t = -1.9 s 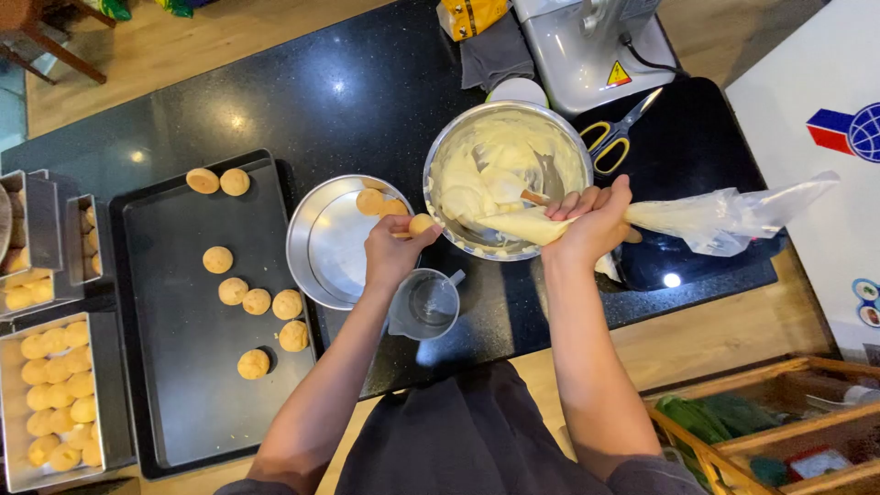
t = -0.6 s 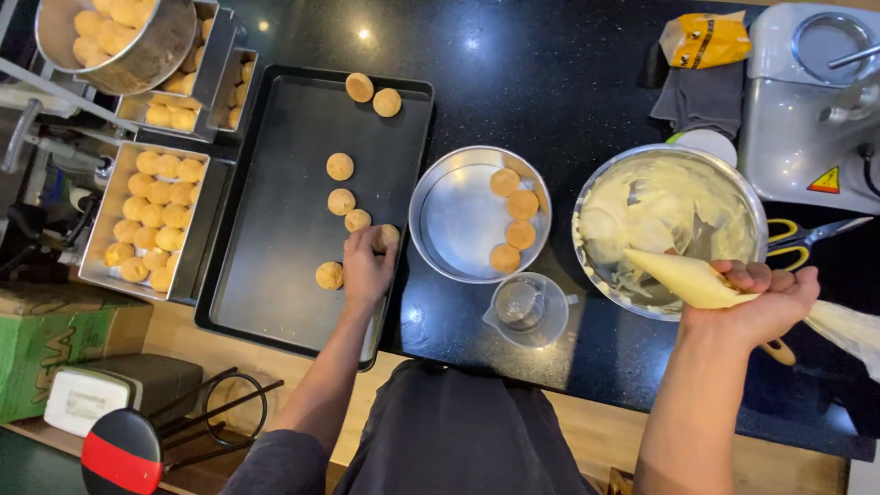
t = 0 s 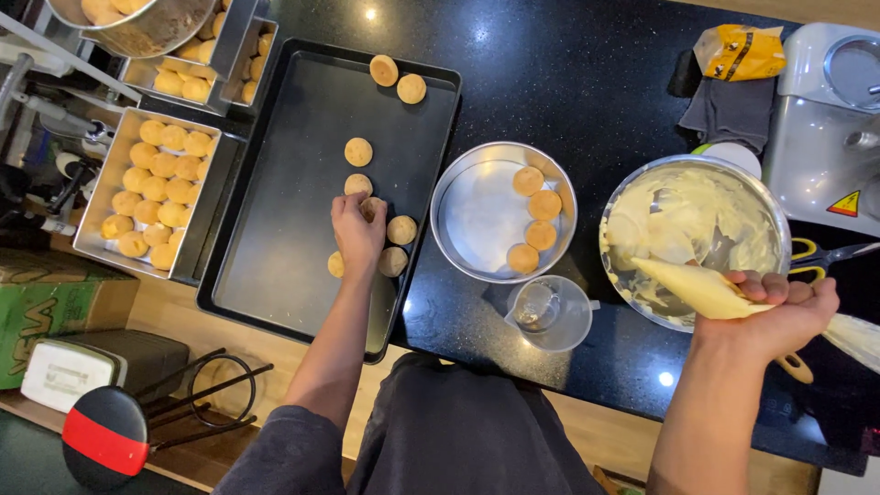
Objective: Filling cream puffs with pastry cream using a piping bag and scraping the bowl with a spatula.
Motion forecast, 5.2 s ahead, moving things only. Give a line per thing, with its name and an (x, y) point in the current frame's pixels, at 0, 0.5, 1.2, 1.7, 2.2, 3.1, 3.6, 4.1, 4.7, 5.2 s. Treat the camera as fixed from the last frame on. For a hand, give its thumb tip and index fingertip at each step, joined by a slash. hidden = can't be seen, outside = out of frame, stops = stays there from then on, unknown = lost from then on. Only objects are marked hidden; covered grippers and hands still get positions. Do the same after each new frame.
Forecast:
clear plastic piping bag: (777, 302) (804, 319) (866, 364) outside outside outside outside outside outside outside
golden cream puff: (401, 230) (407, 229) (563, 237) (594, 253) (655, 262) (645, 269) (648, 264) (653, 262) (671, 269) (688, 273)
left hand: (383, 207)/(366, 195) (412, 228)/(400, 208) (530, 227)/(548, 205) (574, 253)/(583, 225) (652, 265)/(654, 238) (646, 269)/(652, 250) (644, 264)/(652, 248) (647, 270)/(648, 239) (655, 268)/(654, 243) (651, 259)/(656, 236)
right hand: (835, 290)/(787, 314) (839, 285)/(785, 302) (822, 254)/(758, 249) outside/(788, 303) outside/(857, 298) outside/(821, 286) outside/(804, 279) outside/(819, 278) outside/(830, 303) outside/(821, 302)

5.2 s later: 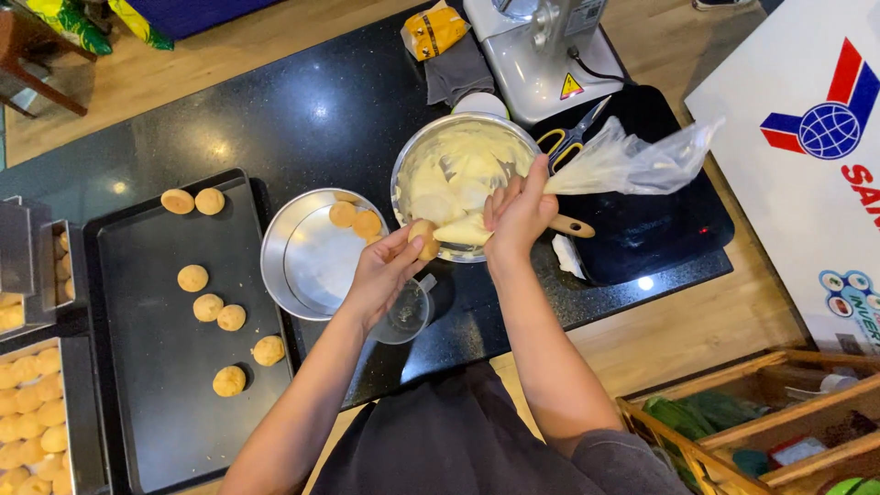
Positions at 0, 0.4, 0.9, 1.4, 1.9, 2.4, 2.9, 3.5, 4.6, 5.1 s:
clear plastic piping bag: (564, 186) (567, 193) (560, 201) (595, 223) (556, 229) (312, 284) (337, 336) (360, 367) (420, 305) (470, 304)
golden cream puff: (422, 238) (425, 239) (425, 240) (402, 241) (341, 285) (363, 289) stops
crumpled white tissue: (568, 256) (568, 256) (568, 256) (568, 256) (568, 256) (568, 256) (568, 256) (527, 298) hidden (534, 314)
clear plastic measuring cup: (401, 311) (401, 311) (401, 311) (401, 311) (401, 311) (401, 311) (401, 311) (401, 311) (399, 326) (423, 297)
left hand: (418, 241)/(425, 223) (416, 239)/(429, 229) (425, 246)/(433, 231) (396, 237)/(407, 229) (351, 285)/(333, 279) (274, 257)/(309, 245) (119, 359)/(196, 272) (187, 461)/(316, 330) (416, 341)/(376, 293) (448, 316)/(440, 297)
right hand: (544, 157)/(524, 207) (552, 174)/(512, 208) (543, 170)/(511, 208) (603, 187)/(562, 209) (601, 186)/(566, 214) (428, 228)/(421, 264) (435, 341)/(437, 303) (529, 312)/(539, 294) (512, 281)/(519, 257) (529, 249)/(501, 237)

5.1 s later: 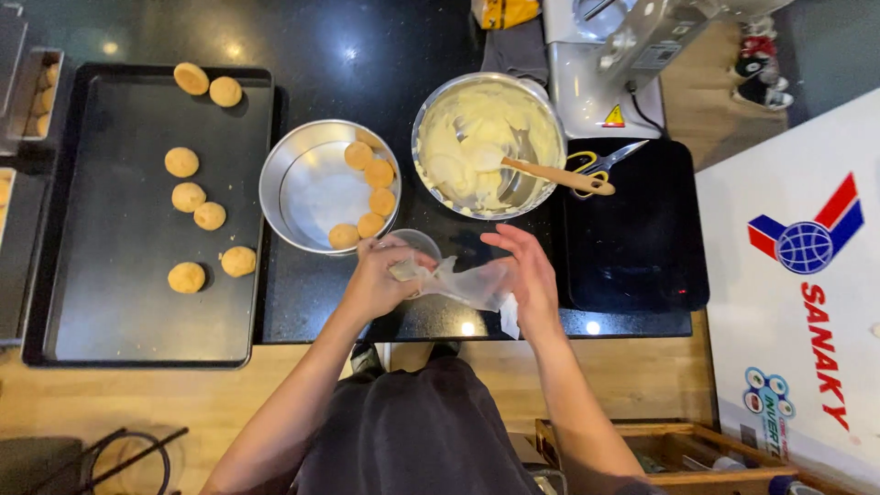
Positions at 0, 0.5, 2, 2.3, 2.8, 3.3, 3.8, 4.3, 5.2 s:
clear plastic piping bag: (457, 282) (445, 282) (434, 290) (449, 287) (428, 286) (437, 282) (430, 288) stops
steel mixing bowl: (488, 146) (488, 146) (488, 146) (488, 146) (488, 146) (488, 146) (488, 146) (494, 170) (424, 122)
wooden-handled spatula: (539, 170) (539, 170) (539, 170) (539, 170) (539, 170) (539, 170) (539, 170) (531, 180) (533, 141)
clear plastic measuring cup: (410, 261) (424, 283) stops
left hand: (429, 287)/(427, 266) (392, 286)/(393, 282) (356, 287)/(367, 286) (364, 280)/(379, 280) (369, 268)/(378, 271) (382, 281)/(387, 282) (355, 156)/(362, 162) (472, 100)/(472, 118) (275, 40)/(286, 85)
right hand: (532, 247)/(506, 228) (514, 268)/(523, 264) (510, 261)/(519, 253) (530, 263)/(520, 280) (491, 255)/(481, 254) (492, 261)/(485, 278) (627, 194)/(636, 190) (551, 184)/(576, 194) (648, 187)/(662, 190)

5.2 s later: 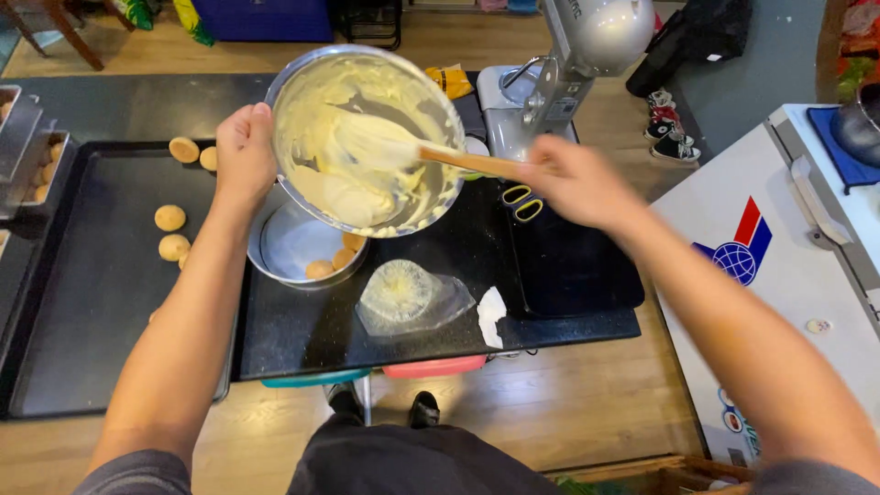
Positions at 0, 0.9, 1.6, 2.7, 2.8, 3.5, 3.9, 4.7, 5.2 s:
steel mixing bowl: (364, 140) (260, 166) (227, 153) (253, 195) (250, 196) (292, 265) (273, 254) (209, 241) (263, 220)
wooden-handled spatula: (447, 157) (284, 81) hidden (361, 164) (365, 166) (424, 217) (443, 247) (445, 234) (447, 284)
left hand: (265, 108)/(272, 138) (179, 103)/(191, 135) (177, 99)/(180, 130) (240, 132)/(229, 152) (234, 128)/(220, 154) (267, 182)/(247, 203) (274, 218)/(248, 237) (255, 218)/(231, 235) (286, 221)/(263, 234)
right hand: (521, 172)/(535, 176) (345, 77)/(335, 71) (201, 155)/(190, 136) (384, 158)/(360, 153) (412, 169)/(384, 162) (477, 240)/(491, 229) (491, 291)/(510, 294) (478, 297)/(500, 317) (491, 325)/(512, 334)

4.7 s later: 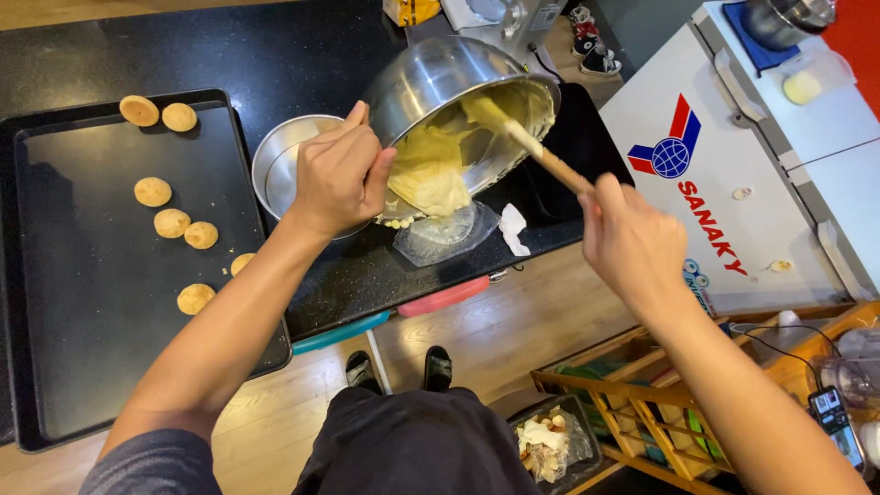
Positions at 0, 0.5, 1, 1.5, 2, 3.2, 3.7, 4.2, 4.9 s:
steel mixing bowl: (457, 131) (467, 117) (464, 112) (461, 112) (458, 115) (444, 111) (453, 117) (426, 111) (452, 114)
wooden-handled spatula: (536, 148) (519, 204) (470, 210) (488, 212) (558, 201) (521, 243) (500, 174) (543, 210) (449, 184)
left hand: (392, 140)/(367, 161) (413, 144)/(389, 160) (412, 142)/(390, 163) (399, 133)/(382, 156) (391, 134)/(373, 160) (373, 136)/(364, 147) (373, 137)/(365, 163) (345, 137)/(342, 154) (367, 162)/(367, 178)
right hand: (581, 197)/(607, 208) (571, 230)/(592, 234) (503, 214)/(474, 206) (507, 213)/(505, 197) (606, 209)/(625, 194) (581, 262)/(597, 260) (555, 210)/(563, 218) (602, 238)/(624, 254) (506, 231)/(518, 247)

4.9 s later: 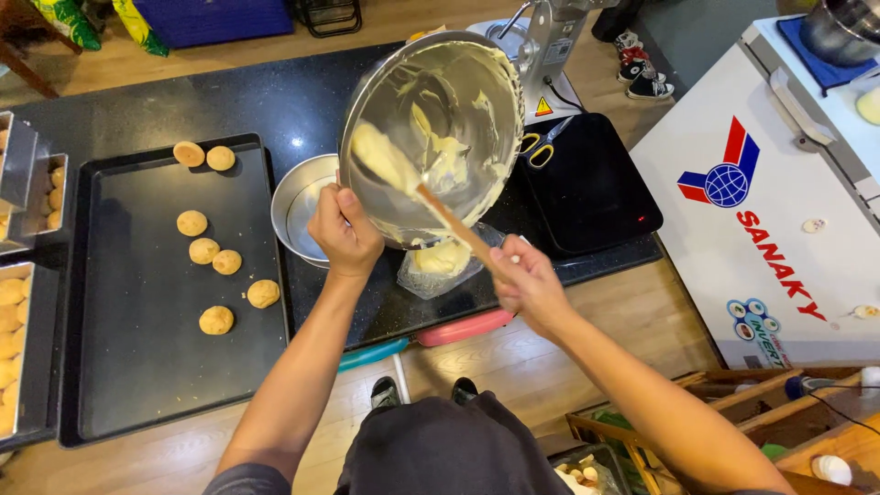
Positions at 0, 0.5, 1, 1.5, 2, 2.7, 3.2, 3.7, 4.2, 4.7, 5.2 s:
steel mixing bowl: (430, 139) (369, 131) (363, 128) (406, 141) (401, 129) (419, 146) (419, 136) (414, 153) (419, 130) (373, 116) (360, 136)
wooden-handled spatula: (437, 206) (482, 251) (545, 261) (514, 135) (477, 163) (468, 59) (473, 129) (515, 67) (417, 201) (476, 199) (478, 70)
left hand: (346, 187)/(352, 202) (306, 162)/(311, 187) (291, 157)/(296, 177) (323, 174)/(327, 197) (299, 161)/(310, 186) (338, 140)/(330, 171) (338, 139)/(331, 170) (344, 126)/(329, 160) (330, 155)/(331, 185) (272, 93)/(279, 135) (282, 103)/(274, 142)
right hand: (496, 252)/(509, 268) (528, 285)/(548, 282) (605, 281)/(623, 273) (567, 170)/(592, 180) (524, 169)/(551, 164) (519, 76)/(498, 67) (510, 119)/(514, 108) (564, 87)/(593, 84) (476, 240)/(488, 256) (537, 232)/(557, 227) (564, 94)/(608, 104)

